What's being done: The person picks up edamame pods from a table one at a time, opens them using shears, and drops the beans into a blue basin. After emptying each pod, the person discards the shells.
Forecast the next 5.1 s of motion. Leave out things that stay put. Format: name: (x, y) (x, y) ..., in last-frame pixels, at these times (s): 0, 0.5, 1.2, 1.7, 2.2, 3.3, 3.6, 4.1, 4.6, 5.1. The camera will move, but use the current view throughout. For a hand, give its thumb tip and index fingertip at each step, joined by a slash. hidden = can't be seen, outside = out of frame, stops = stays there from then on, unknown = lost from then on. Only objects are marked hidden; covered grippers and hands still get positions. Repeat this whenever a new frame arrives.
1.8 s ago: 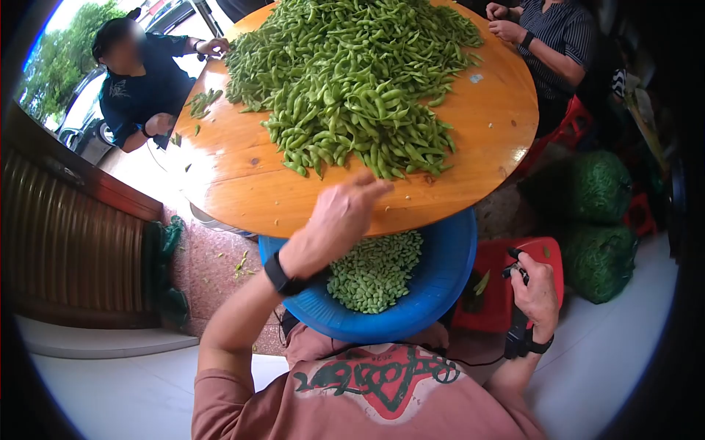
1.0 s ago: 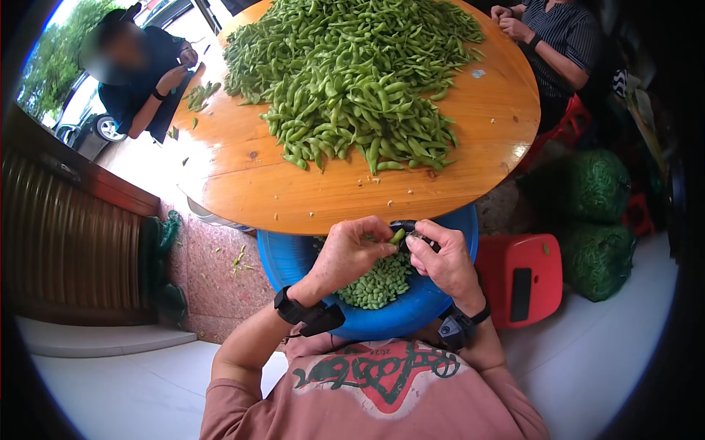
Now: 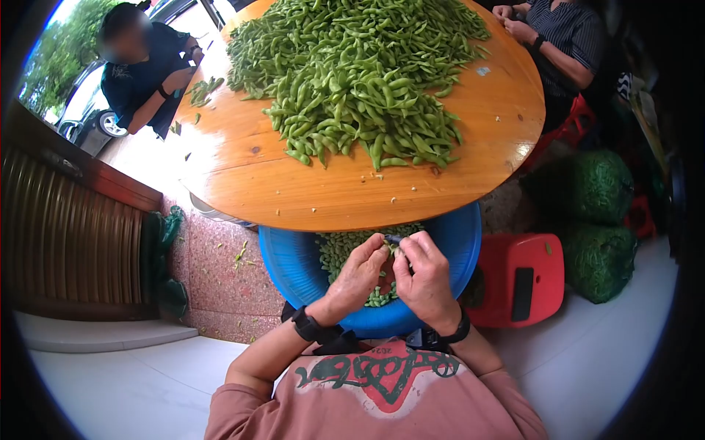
small black shears: (401, 243) (469, 259) (431, 222) (412, 229) (413, 246) (414, 251) (413, 248) (412, 248) (405, 243) (512, 268)
green edamame pod: (391, 249) (452, 267) hidden hidden hidden hidden hidden hidden hidden hidden
green edamame pod: hidden hidden (380, 177) (402, 226) (402, 249) (398, 256) (401, 257) (393, 249) (386, 250) (477, 289)
left hand: (387, 247)/(395, 255) (386, 265)/(398, 255) (366, 185)/(366, 183) (391, 241)/(385, 238) (396, 255)/(397, 241) (393, 263)/(382, 265) (393, 264)/(386, 263) (392, 253)/(392, 262) (381, 253)/(390, 246) (358, 224)/(354, 217)
right hand: (401, 251)/(400, 244) (484, 272)/(481, 269) (429, 232)/(424, 225) (411, 237)/(401, 235) (407, 256)/(401, 253) (411, 260)/(405, 260) (413, 258)/(407, 260) (405, 256)/(400, 250) (400, 250)/(399, 243) (511, 273)/(507, 267)

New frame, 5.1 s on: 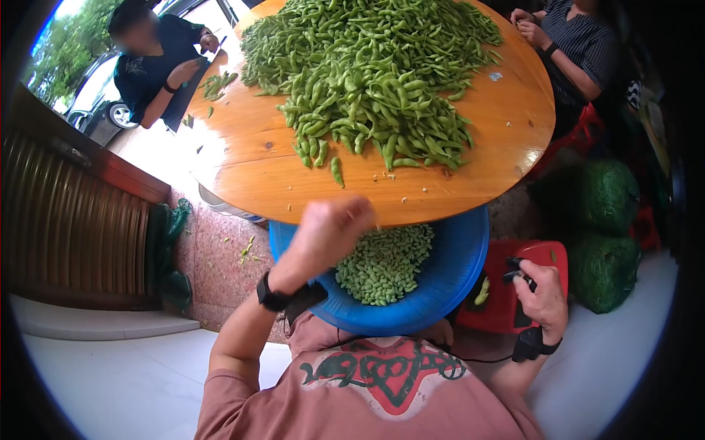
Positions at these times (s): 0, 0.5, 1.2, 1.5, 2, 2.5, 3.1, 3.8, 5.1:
small black shears: (518, 272) (443, 230) (418, 244) (418, 248) (405, 237) (499, 257) (467, 232) (442, 209) (422, 235)
green edamame pod: (337, 172) (373, 196) (409, 249) (405, 245) (395, 236) (488, 256) hidden hidden hidden
green edamame pod: hidden hidden hidden hidden hidden hidden (401, 157) (427, 211) (411, 235)
left hand: (369, 222)/(366, 215) (363, 201)/(358, 198) (395, 245)/(396, 259) (405, 248)/(396, 250) (400, 253)/(406, 236) (405, 256)/(411, 250) (399, 168)/(402, 156) (419, 214)/(419, 218) (401, 235)/(400, 256)
right hand: (517, 277)/(513, 270) (443, 241)/(439, 232) (419, 253)/(410, 251) (411, 257)/(410, 251) (403, 254)/(402, 242) (498, 261)/(496, 257) (469, 236)/(470, 231) (441, 218)/(429, 205) (414, 247)/(408, 241)

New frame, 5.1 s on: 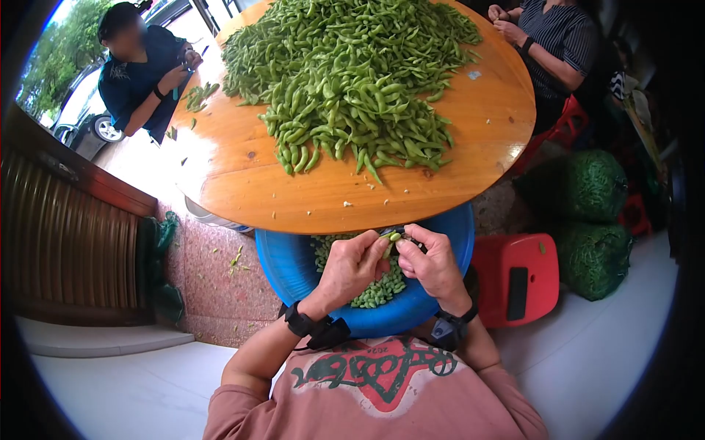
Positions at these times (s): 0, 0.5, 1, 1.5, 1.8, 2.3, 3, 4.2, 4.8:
small black shears: (405, 235) (380, 244) (495, 265) (461, 227) (412, 208) (415, 219) (410, 236) (527, 256) (410, 232)
green edamame pod: (394, 236) (370, 245) (479, 269) hidden hidden hidden hidden hidden hidden
green edamame pod: (372, 172) (372, 172) (372, 172) (377, 166) (402, 206) (408, 222) (394, 239) hidden hidden
green edamame pod: hidden hidden hidden hidden hidden hidden hidden (361, 145) (397, 236)
left hand: (384, 237)/(385, 258) (374, 250)/(387, 242) (376, 247)/(387, 241) (372, 174)/(373, 165) (395, 222)/(391, 219) (401, 232)/(395, 235) (388, 235)/(392, 253) (365, 165)/(363, 158) (392, 242)/(391, 241)
right hand: (398, 248)/(392, 243) (385, 257)/(383, 250) (495, 268)/(491, 264) (459, 232)/(458, 233) (410, 217)/(398, 215) (419, 226)/(408, 221) (402, 244)/(397, 240) (525, 257)/(527, 249) (408, 243)/(401, 240)

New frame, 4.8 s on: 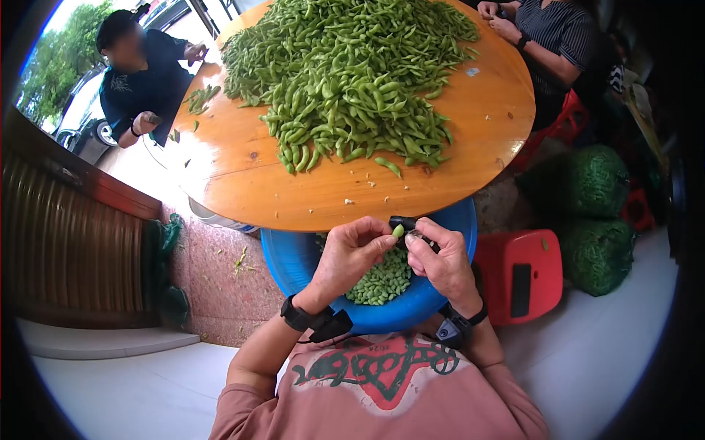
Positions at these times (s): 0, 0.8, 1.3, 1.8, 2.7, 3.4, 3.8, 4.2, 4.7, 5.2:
small black shears: (410, 228) (413, 242) (417, 238) (414, 240) (418, 239) (440, 240) (521, 242) (441, 217) (416, 246) (414, 248)
green edamame pod: (398, 232) (407, 250) (405, 237) (402, 246) (398, 251) (416, 250) hidden hidden hidden hidden
green edamame pod: (389, 165) (389, 165) (389, 165) (389, 165) (389, 165) (389, 165) (389, 165) (425, 220) (407, 255) (399, 247)
left hand: (393, 238)/(392, 237) (400, 256)/(397, 257) (398, 243)/(400, 247) (398, 248)/(401, 250) (393, 252)/(398, 247) (392, 267)/(397, 255) (379, 173)/(383, 163) (413, 226)/(415, 226) (402, 258)/(397, 268) (403, 254)/(388, 257)
right hand: (408, 239)/(401, 235) (418, 249)/(412, 250) (413, 250)/(404, 248) (411, 251)/(408, 245) (404, 257)/(408, 248) (429, 252)/(429, 248) (512, 239)/(520, 242) (440, 229)/(430, 227) (420, 255)/(414, 258) (411, 255)/(410, 252)

